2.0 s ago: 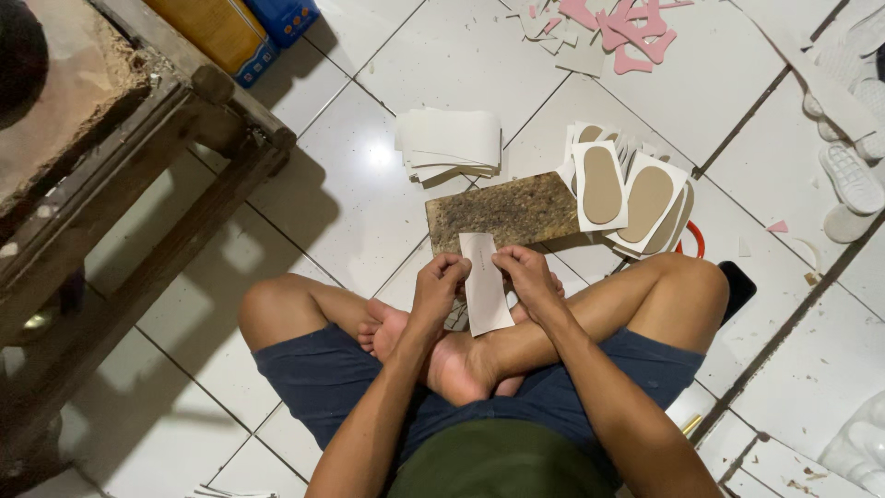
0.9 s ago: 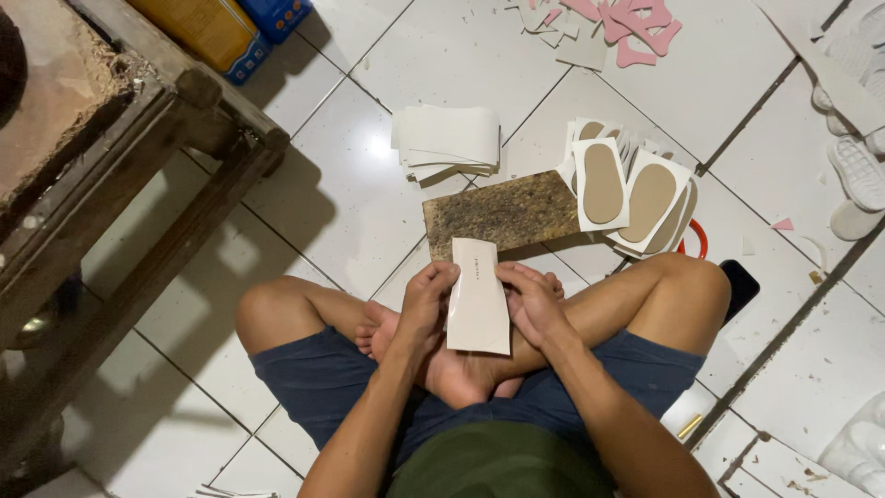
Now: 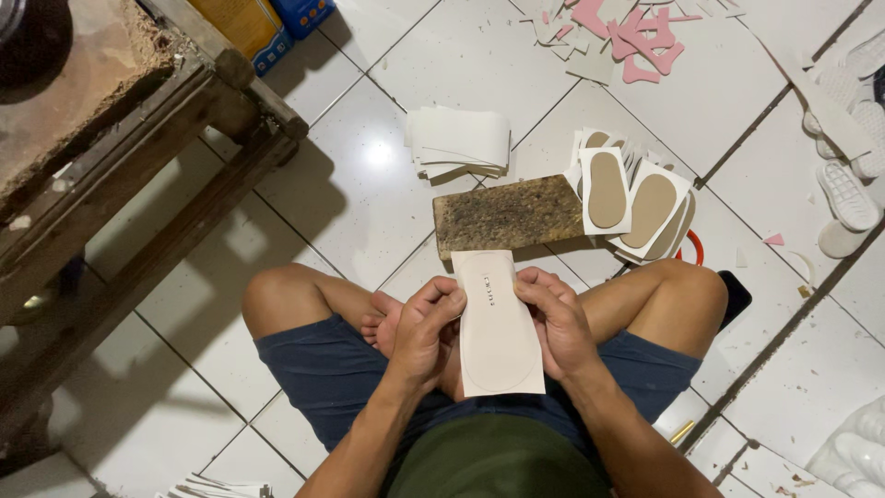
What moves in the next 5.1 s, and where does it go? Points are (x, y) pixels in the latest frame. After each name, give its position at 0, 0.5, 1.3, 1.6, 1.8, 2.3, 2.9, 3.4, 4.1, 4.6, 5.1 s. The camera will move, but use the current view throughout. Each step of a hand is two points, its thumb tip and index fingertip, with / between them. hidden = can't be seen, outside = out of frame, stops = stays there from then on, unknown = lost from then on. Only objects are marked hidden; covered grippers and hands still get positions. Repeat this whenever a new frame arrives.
white rectangular sheet with printed logo: (496, 322) (497, 317) (492, 316) (495, 331) (488, 333) (488, 273) (470, 230) (490, 229) (507, 281) (499, 304) (501, 317)
left hand: (458, 294)/(465, 291) (497, 326)/(488, 270) (493, 322)/(482, 263) (477, 289)/(478, 269) (464, 275)/(469, 272) (435, 260)/(440, 261) (447, 294)/(461, 255) (442, 291)/(462, 247) (484, 302)/(485, 284) (467, 279)/(473, 267) (466, 287)/(471, 276)
right hand: (523, 286)/(513, 285) (517, 288)/(514, 282) (511, 305)/(512, 290) (508, 305)/(513, 297) (498, 316)/(504, 296) (519, 265)/(524, 252) (456, 232)/(457, 201) (482, 209)/(476, 184) (538, 276)/(533, 274) (525, 284)/(520, 282) (531, 292)/(526, 289)

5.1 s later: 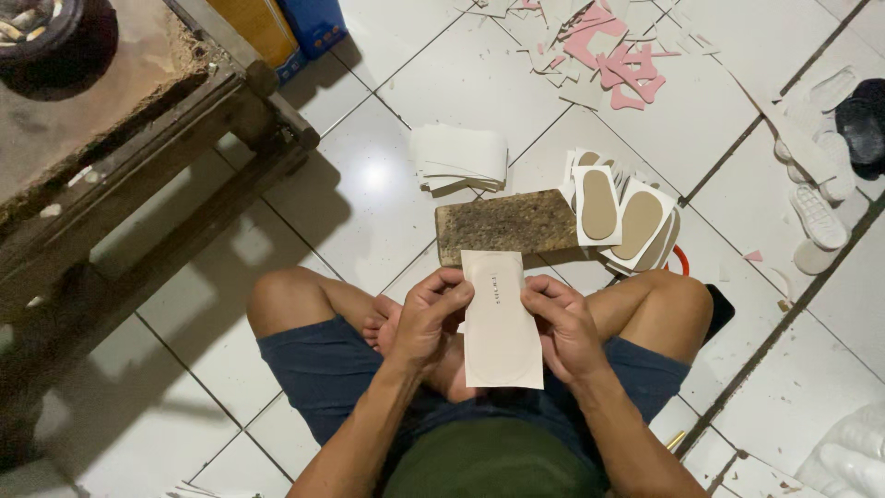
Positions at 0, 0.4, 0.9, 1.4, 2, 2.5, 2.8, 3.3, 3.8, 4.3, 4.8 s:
white rectangular sheet with printed logo: (499, 320) (505, 328) (501, 267) (487, 261) (477, 233) (477, 233) (477, 233) (477, 233) (478, 234) (511, 294) (518, 295)
tan insole cutout: hidden hidden (501, 269) (499, 258) (500, 271) (484, 248) (480, 244) (480, 242) (482, 238) hidden hidden
left hand: (467, 288)/(472, 278) (471, 263)/(477, 274) (495, 323)/(489, 288) (471, 269)/(477, 265) (470, 285)/(456, 264) (449, 247)/(444, 257) (445, 244)/(443, 254) (446, 242)/(443, 254) (490, 267)/(490, 226) (491, 270)/(492, 266) (502, 308)/(496, 272)
right hand: (529, 294)/(523, 292) (521, 301)/(522, 305) (524, 293)/(511, 287) (501, 281)/(510, 253) (534, 279)/(532, 257) (514, 264)/(522, 251) (508, 265)/(517, 245) (507, 262)/(518, 243) (518, 261)/(521, 242) (528, 269)/(524, 266) (532, 270)/(532, 261)

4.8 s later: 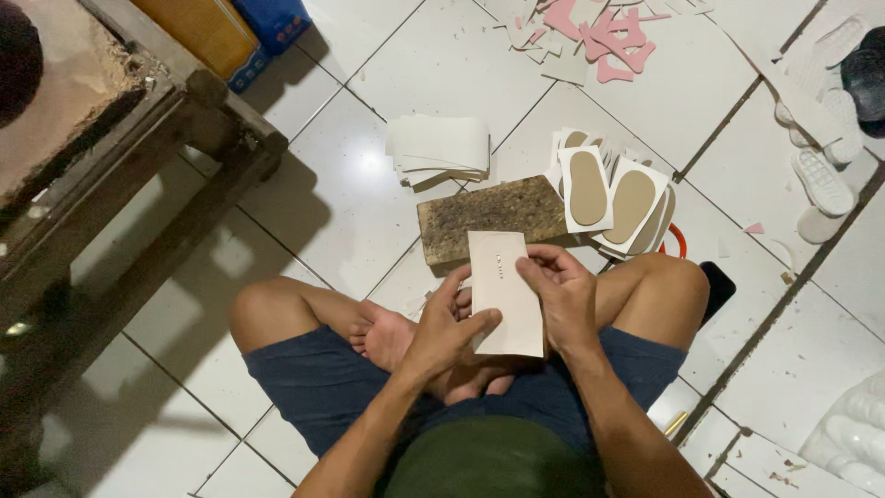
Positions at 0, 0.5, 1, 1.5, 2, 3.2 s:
white rectangular sheet with printed logo: (505, 293) (503, 299) (468, 264) (460, 234) (477, 231) (571, 186)
left hand: (490, 307)/(482, 270) (488, 319)/(482, 275) (429, 260)/(419, 245) (450, 308)/(455, 261) (432, 298)/(453, 256) (535, 277)/(546, 222)
right hand: (519, 265)/(518, 256) (517, 274)/(519, 260) (503, 276)/(504, 256) (450, 241)/(452, 214) (456, 227)/(452, 192) (562, 193)/(601, 168)

